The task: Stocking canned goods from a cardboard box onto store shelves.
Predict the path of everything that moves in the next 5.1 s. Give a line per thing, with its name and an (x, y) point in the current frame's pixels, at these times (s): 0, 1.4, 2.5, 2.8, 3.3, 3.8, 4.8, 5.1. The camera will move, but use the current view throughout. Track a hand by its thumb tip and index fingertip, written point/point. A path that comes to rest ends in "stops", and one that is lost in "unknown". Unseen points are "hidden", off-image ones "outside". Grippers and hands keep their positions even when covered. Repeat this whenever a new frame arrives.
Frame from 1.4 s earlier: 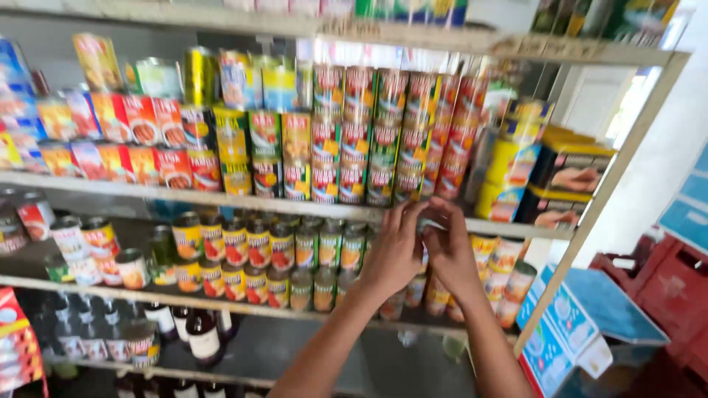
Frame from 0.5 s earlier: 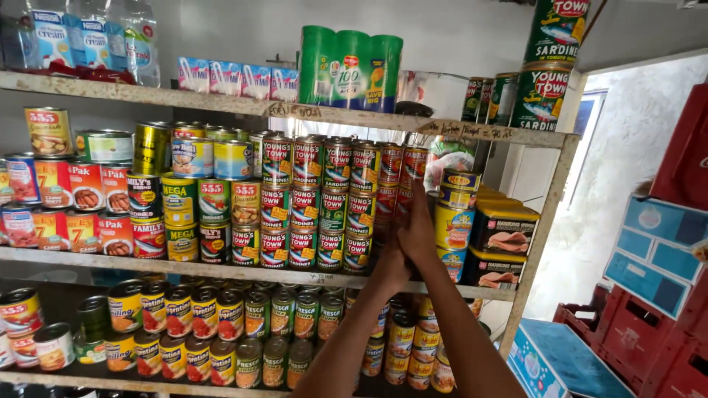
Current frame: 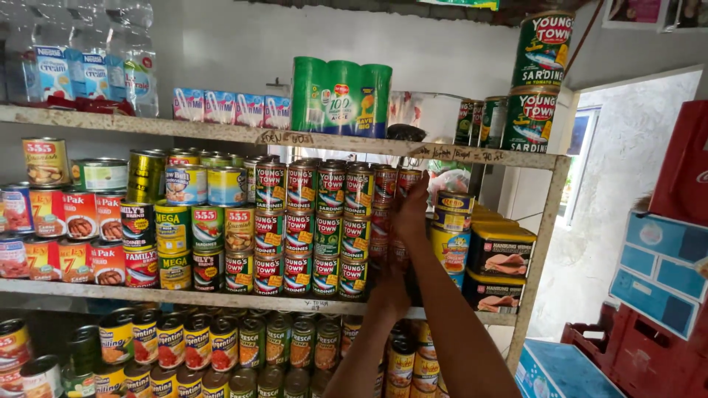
red Family sardines can: (409, 182) outside outside outside stops
left hand: (404, 295)/(391, 258) outside outside outside outside outside (412, 299)/(401, 268) (410, 302)/(402, 276)
right hand: (395, 201)/(430, 174) outside outside outside outside outside (408, 230)/(408, 216) (406, 225)/(410, 216)

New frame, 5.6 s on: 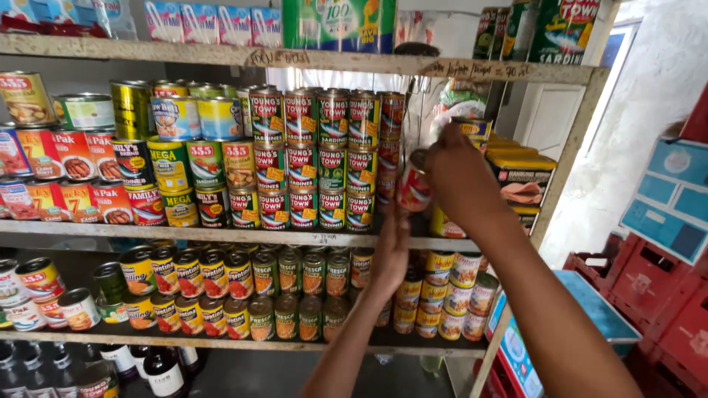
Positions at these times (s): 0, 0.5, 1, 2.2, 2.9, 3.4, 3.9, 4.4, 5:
red Family sardines can: (416, 184) outside outside outside stops
red Family sardines can: (409, 199) (409, 199) (409, 199) (409, 199) (409, 199) (409, 199) (417, 193) (411, 234) (397, 320)
left hand: (406, 221)/(392, 198) (344, 391)/outside outside outside outside (412, 258)/(414, 229) (411, 242)/(405, 244) (421, 234)/(395, 193) (407, 345)/(382, 282)
right hand: (436, 174)/(432, 163) outside/(368, 378) outside outside outside (420, 253)/(412, 241) (407, 197)/(409, 176) (412, 204)/(416, 201) (400, 336)/(407, 286)

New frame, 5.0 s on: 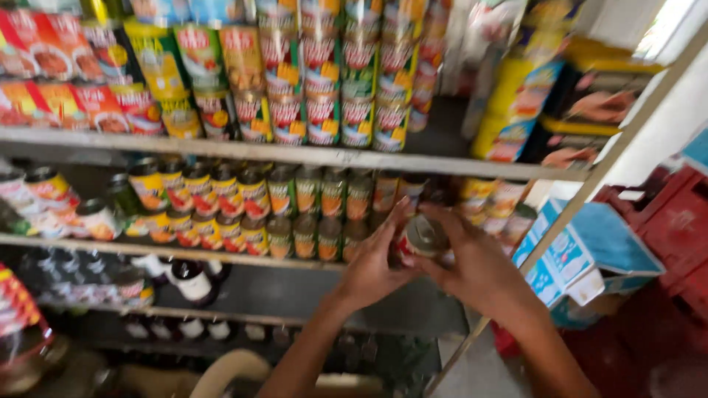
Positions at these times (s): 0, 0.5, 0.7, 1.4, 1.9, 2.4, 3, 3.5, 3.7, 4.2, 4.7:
red Family sardines can: (418, 240) (372, 389) outside outside stops
red Family sardines can: (437, 17) (437, 17) (437, 17) (437, 17) (437, 17) (437, 17) (437, 17) (437, 17) outside outside outside
red Family sardines can: (428, 66) (428, 66) (428, 66) (428, 66) (428, 66) (428, 66) (428, 66) (428, 66) (414, 62) (432, 67) (448, 55)
red Family sardines can: (419, 113) (419, 113) (419, 113) (419, 113) (419, 113) (419, 113) (419, 113) (407, 111) (403, 112) (416, 126) (428, 128)
left hand: (424, 267)/(401, 198) outside/(353, 384) outside outside outside (354, 366)/(365, 344) (418, 195)/(429, 151) (406, 171)/(411, 132) (398, 176)/(404, 128) (398, 169)/(404, 120) (438, 72)/(408, 19)
right hand: (418, 257)/(431, 204) outside/(372, 373) outside outside outside (384, 367)/(372, 350) (442, 153)/(446, 123) (394, 118)/(404, 86) (392, 120)/(408, 89) (412, 128)/(421, 104) (409, 144)/(431, 116)

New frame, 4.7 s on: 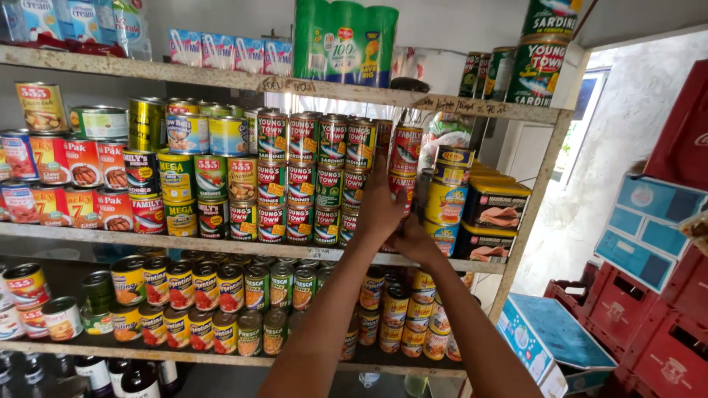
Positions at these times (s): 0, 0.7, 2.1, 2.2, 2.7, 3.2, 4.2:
red Family sardines can: (406, 149) (411, 142) outside outside outside stops
red Family sardines can: (402, 192) hidden hidden hidden hidden hidden (421, 181)
left hand: (403, 189)/(380, 155) (413, 166)/(398, 134) outside outside outside outside (420, 264)/(415, 231)
right hand: (384, 240)/(401, 218) (402, 218)/(420, 173) outside outside outside outside (430, 218)/(436, 202)

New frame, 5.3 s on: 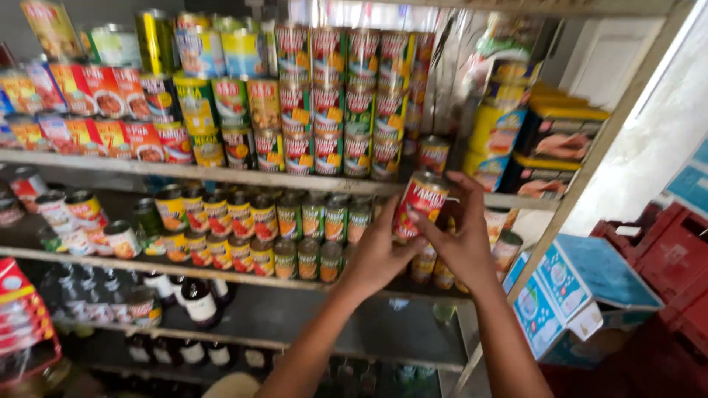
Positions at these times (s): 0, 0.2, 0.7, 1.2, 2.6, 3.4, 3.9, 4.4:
red Family sardines can: (420, 206) (396, 283) outside outside outside stops
red Family sardines can: (433, 155) (433, 155) (433, 155) (433, 155) (433, 155) (433, 155) (433, 155) (432, 190)
left hand: (424, 241)/(407, 190) (401, 314)/(388, 266) outside outside outside (381, 346)/(384, 311) (443, 217)/(422, 179) (434, 217)/(430, 186)
right hand: (418, 215)/(455, 176) (399, 286)/(406, 246) outside outside outside (387, 346)/(391, 313) (406, 254)/(424, 219) (414, 265)/(430, 229)

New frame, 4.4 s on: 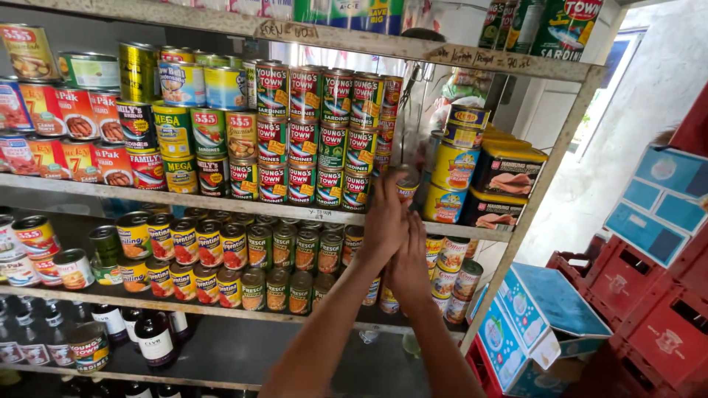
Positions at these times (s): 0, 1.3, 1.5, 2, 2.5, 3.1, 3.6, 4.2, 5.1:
red Family sardines can: (404, 189) outside outside outside outside hidden hidden hidden hidden
small yellow and blue Reno tin: (468, 117) hidden hidden hidden hidden hidden hidden (483, 126) (431, 225)
left hand: (406, 204)/(401, 173) outside outside outside outside outside (399, 326)/(405, 287) (490, 149)/(461, 101) (452, 234)/(416, 193)
right hand: (388, 252)/(402, 215) outside outside outside outside outside (408, 331)/(413, 293) (501, 174)/(516, 132) (462, 233)/(460, 204)

